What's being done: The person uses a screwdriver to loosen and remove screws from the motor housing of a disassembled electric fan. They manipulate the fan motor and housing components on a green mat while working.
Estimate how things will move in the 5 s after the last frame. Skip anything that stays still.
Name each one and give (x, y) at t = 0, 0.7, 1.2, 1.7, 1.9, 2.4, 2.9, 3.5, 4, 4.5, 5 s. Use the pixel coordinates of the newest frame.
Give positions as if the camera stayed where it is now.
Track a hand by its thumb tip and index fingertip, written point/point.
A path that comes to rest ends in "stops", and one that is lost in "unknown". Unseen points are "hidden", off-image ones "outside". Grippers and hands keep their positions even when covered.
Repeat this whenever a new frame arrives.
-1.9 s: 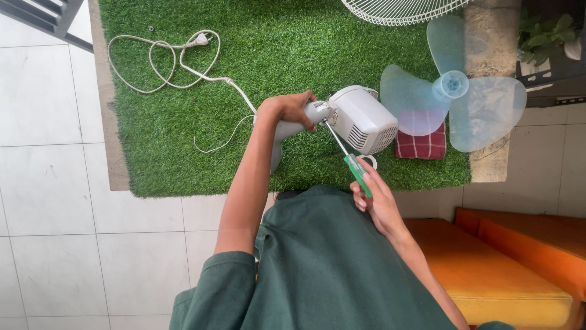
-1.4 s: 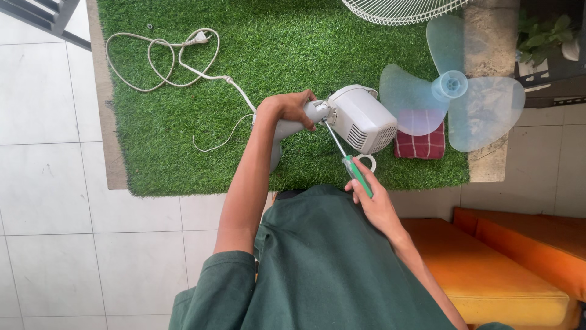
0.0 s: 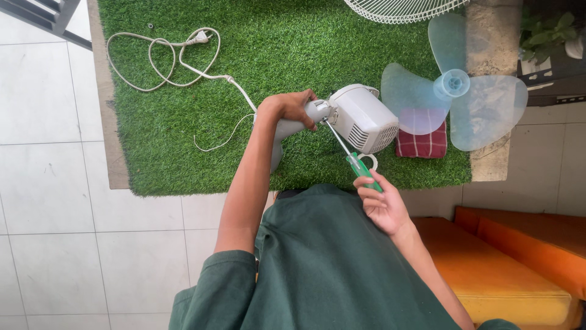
left hand: (313, 132)/(314, 103) (311, 132)/(313, 102) (322, 122)/(320, 90) (319, 126)/(328, 114) stops
right hand: (373, 169)/(370, 178) (351, 184)/(354, 159) (351, 185)/(353, 159) (380, 171)/(360, 165) (378, 174)/(360, 168) (373, 176)/(359, 158) (358, 183)/(360, 158) (358, 183)/(363, 157) (380, 176)/(362, 170) (376, 175)/(358, 170) (356, 186)/(354, 164)

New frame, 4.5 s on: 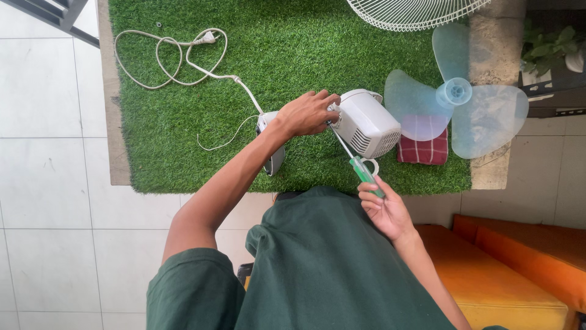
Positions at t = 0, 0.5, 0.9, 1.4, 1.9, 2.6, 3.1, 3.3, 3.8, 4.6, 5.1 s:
right hand: (378, 176)/(360, 171) (357, 187)/(356, 166) (355, 189)/(358, 163) (378, 171)/(351, 168) (375, 173)/(373, 179) (364, 181)/(357, 163) (356, 187)/(358, 161) (356, 186)/(358, 159) (378, 169)/(357, 165) (363, 182)/(354, 164) (352, 187)/(355, 160)

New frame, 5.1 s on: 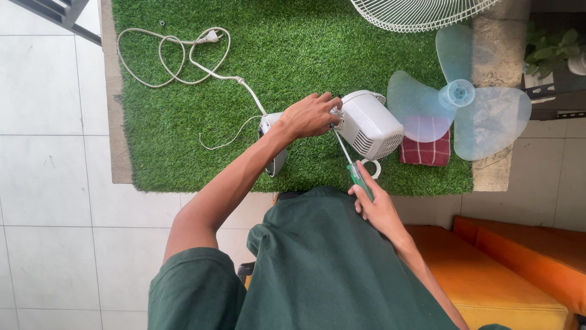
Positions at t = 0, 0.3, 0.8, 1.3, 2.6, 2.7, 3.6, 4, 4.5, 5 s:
right hand: (354, 189)/(358, 162) (359, 189)/(360, 163) (378, 174)/(355, 172) (380, 178)/(377, 181) (359, 189)/(359, 162) (361, 189)/(361, 163) (381, 175)/(383, 183) (368, 181)/(357, 164) (355, 189)/(358, 163) (358, 187)/(361, 161)

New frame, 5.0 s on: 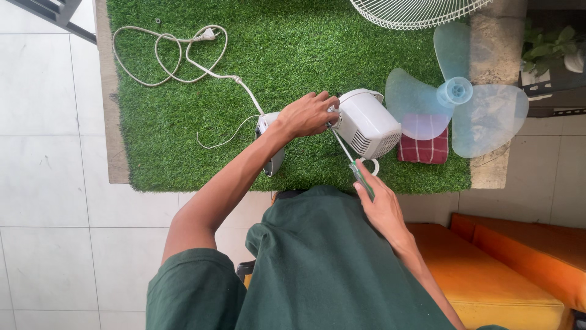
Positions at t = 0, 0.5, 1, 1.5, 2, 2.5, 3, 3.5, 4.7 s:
right hand: (357, 185)/(359, 159) (379, 181)/(365, 180) (375, 182)/(358, 168) (359, 187)/(358, 162) (362, 189)/(360, 164) (386, 176)/(364, 171) (382, 180)/(382, 184) (361, 191)/(357, 167) (380, 181)/(360, 173)

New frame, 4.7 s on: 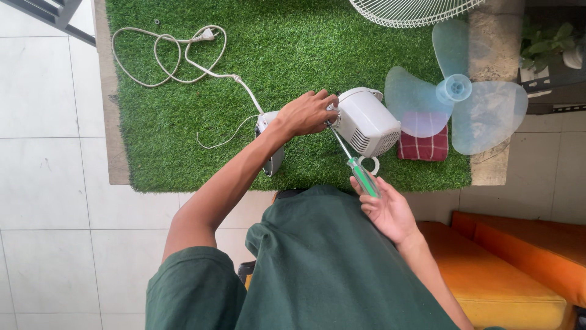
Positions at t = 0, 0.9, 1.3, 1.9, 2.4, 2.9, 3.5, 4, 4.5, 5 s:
right hand: (380, 180)/(360, 172) (373, 183)/(360, 167) (369, 186)/(364, 167) (362, 189)/(359, 167) (381, 176)/(361, 174) (369, 181)/(349, 169) (365, 181)/(355, 167) (357, 184)/(358, 164) (356, 182)/(364, 161) (373, 177)/(375, 183)

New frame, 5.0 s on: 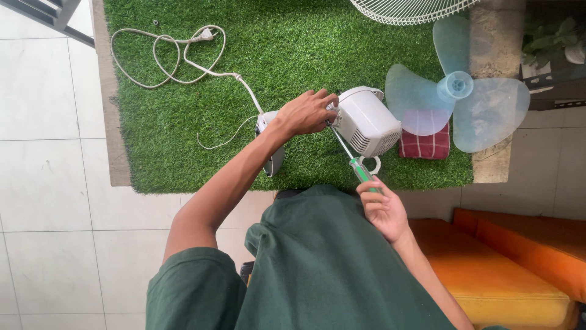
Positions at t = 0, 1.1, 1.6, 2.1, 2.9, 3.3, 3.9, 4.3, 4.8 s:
right hand: (376, 176)/(378, 182) (358, 185)/(359, 165) (360, 183)/(365, 160) (377, 172)/(354, 166) (372, 175)/(361, 174) (365, 178)/(357, 162) (361, 181)/(360, 155) (361, 180)/(358, 158) (375, 171)/(354, 164)

